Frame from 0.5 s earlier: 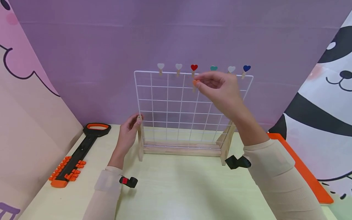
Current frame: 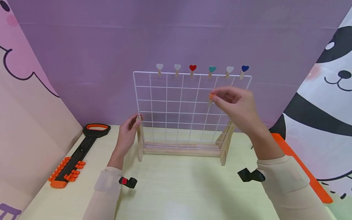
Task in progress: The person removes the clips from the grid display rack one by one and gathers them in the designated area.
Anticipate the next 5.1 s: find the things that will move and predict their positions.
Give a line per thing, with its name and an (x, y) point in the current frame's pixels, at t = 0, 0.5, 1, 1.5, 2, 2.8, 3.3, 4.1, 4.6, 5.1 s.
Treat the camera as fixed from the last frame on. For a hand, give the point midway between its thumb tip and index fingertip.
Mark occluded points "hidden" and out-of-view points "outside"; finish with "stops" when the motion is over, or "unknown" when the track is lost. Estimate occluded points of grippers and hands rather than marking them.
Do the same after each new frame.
orange heart clip: (211, 98) (223, 113) (231, 130) (235, 141) (236, 146) (232, 156) stops
right hand: (217, 97) (228, 112) (235, 128) (240, 138) (240, 143) (235, 152) (233, 153) (233, 154) (233, 153) (236, 150)

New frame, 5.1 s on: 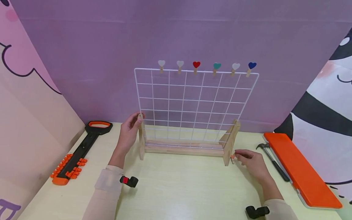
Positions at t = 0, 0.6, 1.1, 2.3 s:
right hand: (240, 151) (251, 137) (253, 115) (225, 73)

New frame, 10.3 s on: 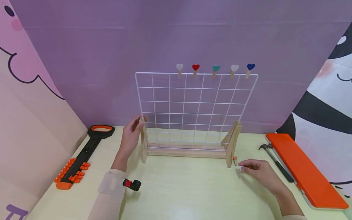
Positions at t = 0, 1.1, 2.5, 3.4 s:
right hand: (243, 164) (240, 166) (240, 107) (213, 59)

